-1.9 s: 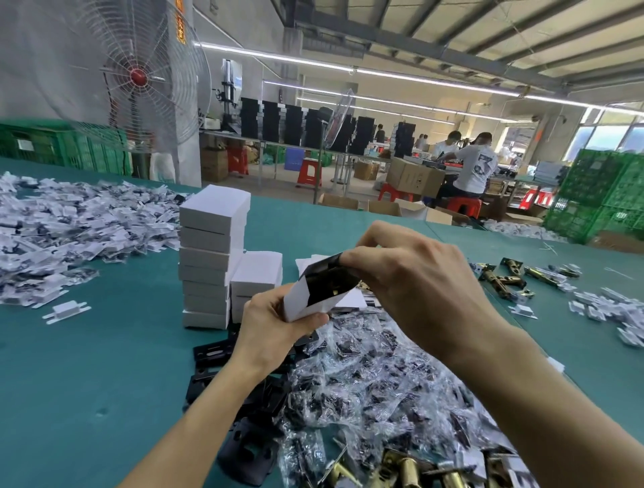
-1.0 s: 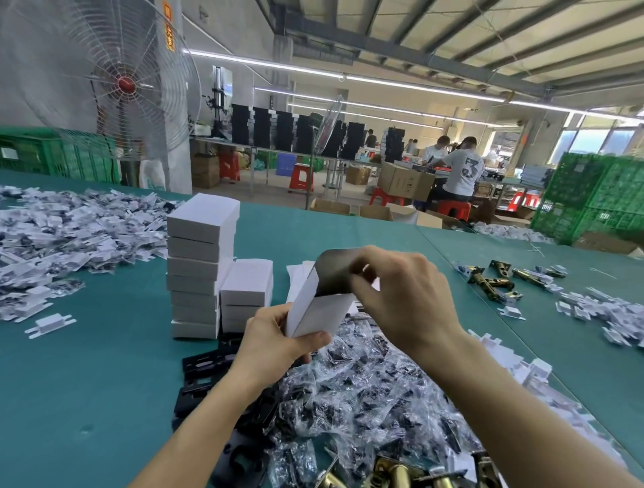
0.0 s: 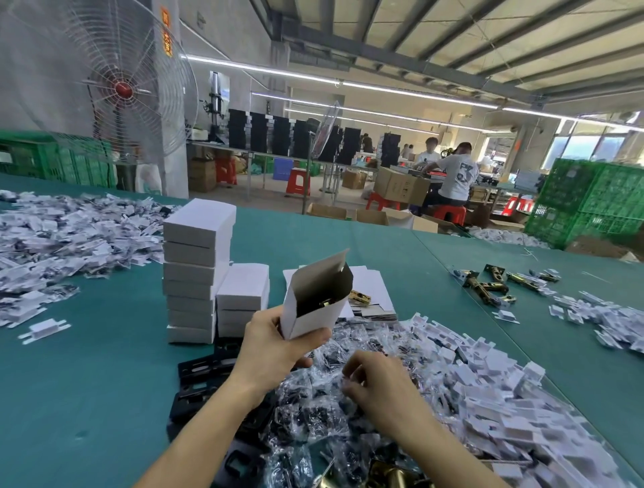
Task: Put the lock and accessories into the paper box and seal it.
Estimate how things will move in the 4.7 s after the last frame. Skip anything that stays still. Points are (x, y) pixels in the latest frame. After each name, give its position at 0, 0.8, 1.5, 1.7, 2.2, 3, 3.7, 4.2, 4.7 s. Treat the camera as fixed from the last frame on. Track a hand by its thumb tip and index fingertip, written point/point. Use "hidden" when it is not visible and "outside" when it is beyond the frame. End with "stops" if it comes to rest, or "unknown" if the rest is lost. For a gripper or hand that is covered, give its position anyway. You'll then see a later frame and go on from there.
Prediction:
white paper box: (315, 302) (315, 307) (324, 322) (326, 327) (334, 330) (346, 371) stops
small clear bag of screws: (347, 380) (327, 290) hidden hidden hidden hidden hidden hidden hidden
left hand: (329, 334)/(323, 325) (331, 334)/(325, 325) (339, 351)/(332, 339) (343, 355)/(336, 344) (350, 369)/(347, 350) (353, 356)/(348, 335) (349, 358)/(355, 329) (346, 339)/(334, 338) (340, 332)/(342, 323)
right hand: (343, 381)/(343, 369) (340, 287)/(334, 264) (329, 302)/(316, 300) (331, 313)/(334, 313) (362, 322)/(365, 282) (362, 353)/(350, 352) (365, 331)/(356, 331) (357, 336)/(361, 331) (369, 343)/(364, 332)

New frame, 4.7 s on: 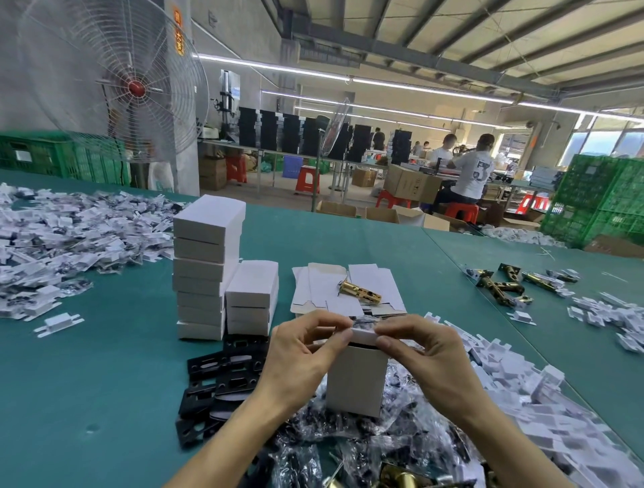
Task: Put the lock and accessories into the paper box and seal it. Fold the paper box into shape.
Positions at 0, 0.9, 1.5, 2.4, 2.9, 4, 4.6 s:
white paper box: (356, 374) (354, 377) (354, 349) (268, 268) (255, 268) stops
white paper box: hidden (327, 285) (327, 285) (327, 285) (327, 285) (333, 278) (332, 257)
brass door latch: (359, 293) (359, 293) (359, 293) (359, 293) (359, 293) (368, 281) (349, 291)
left hand: (350, 332)/(353, 322) (351, 360)/(345, 345) (353, 335)/(345, 302) (284, 279)/(253, 277) (269, 270)/(249, 295) (325, 296)/(328, 293) (303, 272)/(311, 281)
right hand: (380, 343)/(374, 332) (375, 363)/(364, 347) (380, 327)/(375, 316) (342, 311)/(338, 299) (378, 313)/(367, 310) (382, 291)/(373, 284) (357, 296)/(349, 287)

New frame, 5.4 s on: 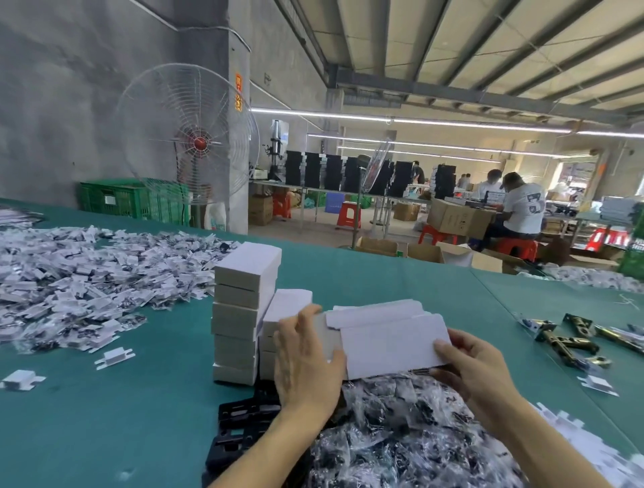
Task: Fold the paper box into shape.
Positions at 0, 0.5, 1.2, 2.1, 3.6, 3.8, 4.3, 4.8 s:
white paper box: (384, 340) (367, 372) (317, 411) (320, 405) (365, 422) (357, 418) (357, 391) (351, 376)
left hand: (341, 343)/(322, 310) (409, 432)/(377, 328) (344, 389)/(378, 367) (309, 340)/(381, 358) (386, 390)/(368, 371) (365, 378)/(354, 378) (403, 438)/(357, 342) (370, 409)/(347, 343)
right hand: (434, 346)/(431, 335) (398, 348)/(374, 344) (334, 402)/(345, 373) (343, 373)/(356, 324) (380, 373)/(365, 356) (379, 394)/(384, 363) (371, 385)/(372, 368) (384, 348)/(388, 346)

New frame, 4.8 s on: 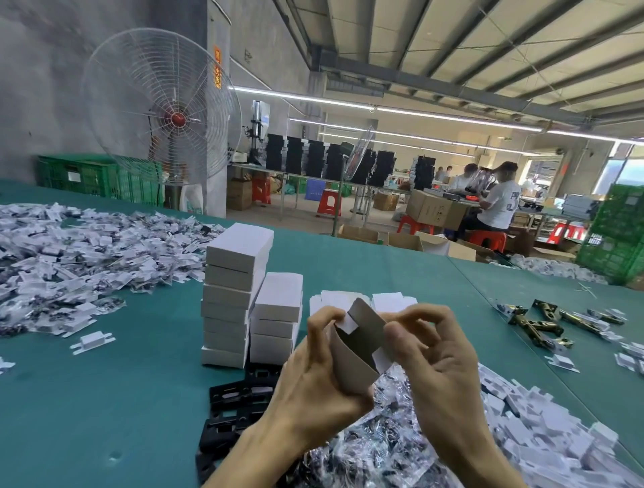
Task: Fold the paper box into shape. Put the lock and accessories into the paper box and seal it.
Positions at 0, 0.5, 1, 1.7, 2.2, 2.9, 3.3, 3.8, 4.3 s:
white paper box: (357, 354) (354, 356) (358, 359) (355, 354) (350, 356) (329, 339) (330, 340) (348, 333) (361, 334)
left hand: (368, 387)/(348, 323) (374, 397)/(352, 309) (371, 401)/(359, 308) (372, 385)/(358, 312) (373, 378)/(351, 325) (319, 284)/(367, 320) (341, 306)/(373, 334) (382, 374)/(347, 318) (385, 381)/(356, 306)
right hand: (389, 327)/(393, 325) (364, 351)/(364, 332) (371, 350)/(371, 337) (380, 357)/(372, 332) (347, 364)/(346, 332) (342, 382)/(339, 329) (338, 396)/(345, 351) (419, 485)/(434, 485) outside

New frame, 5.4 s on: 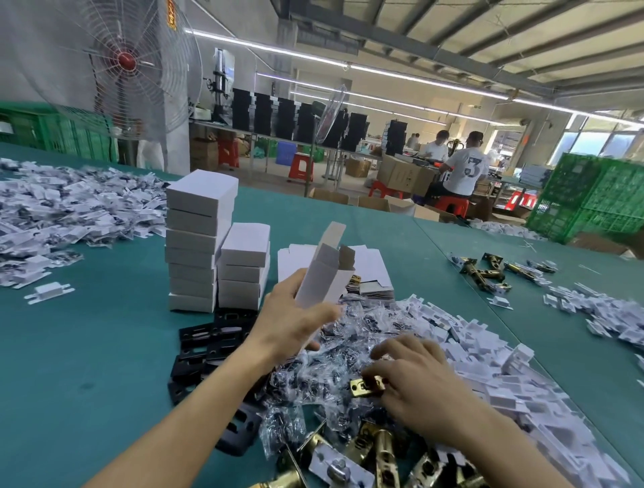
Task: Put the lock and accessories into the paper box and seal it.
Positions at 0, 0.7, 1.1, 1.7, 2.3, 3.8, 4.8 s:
white paper box: (324, 277) (339, 292) (338, 292) (316, 267) (327, 267) (335, 291) (251, 226)
brass door latch: (368, 385) (389, 253) (358, 250) hidden hidden hidden hidden
left hand: (340, 313)/(335, 284) (340, 334)/(351, 292) (347, 327)/(355, 287) (338, 292)/(332, 269) (344, 306)/(337, 286) (347, 314)/(346, 273) (269, 254)/(253, 247)
right hand: (370, 381)/(354, 363) (384, 243)/(413, 206) (346, 263)/(359, 243) (459, 338)/(447, 330) (459, 367)/(456, 369) (354, 257)/(359, 266) (228, 349)/(225, 328)

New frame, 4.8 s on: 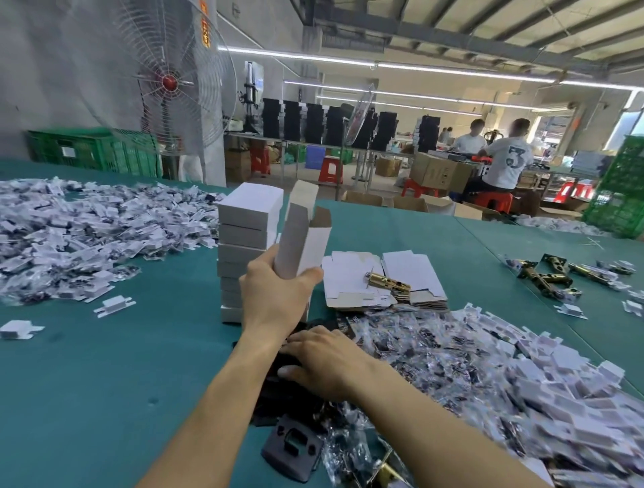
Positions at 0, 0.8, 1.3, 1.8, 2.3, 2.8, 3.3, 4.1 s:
white paper box: (303, 239) (323, 253) (344, 268) (364, 276) (368, 284) (363, 294) (356, 273) (385, 298)
black strike plate: hidden (396, 301) (425, 418) (427, 422) (399, 254) hidden hidden hidden
left hand: (321, 267)/(305, 260) (337, 284)/(326, 273) (357, 301)/(348, 282) (377, 310)/(371, 288) (383, 311)/(373, 266) (386, 320)/(382, 294) (377, 300)/(364, 288) (404, 343)/(392, 323)
right hand: (281, 365)/(276, 342) (398, 293)/(392, 285) (423, 378)/(403, 362) (417, 420)/(412, 397) (416, 252)/(414, 244) (387, 272)/(356, 272) (439, 349)/(434, 331) (413, 264)/(411, 254)

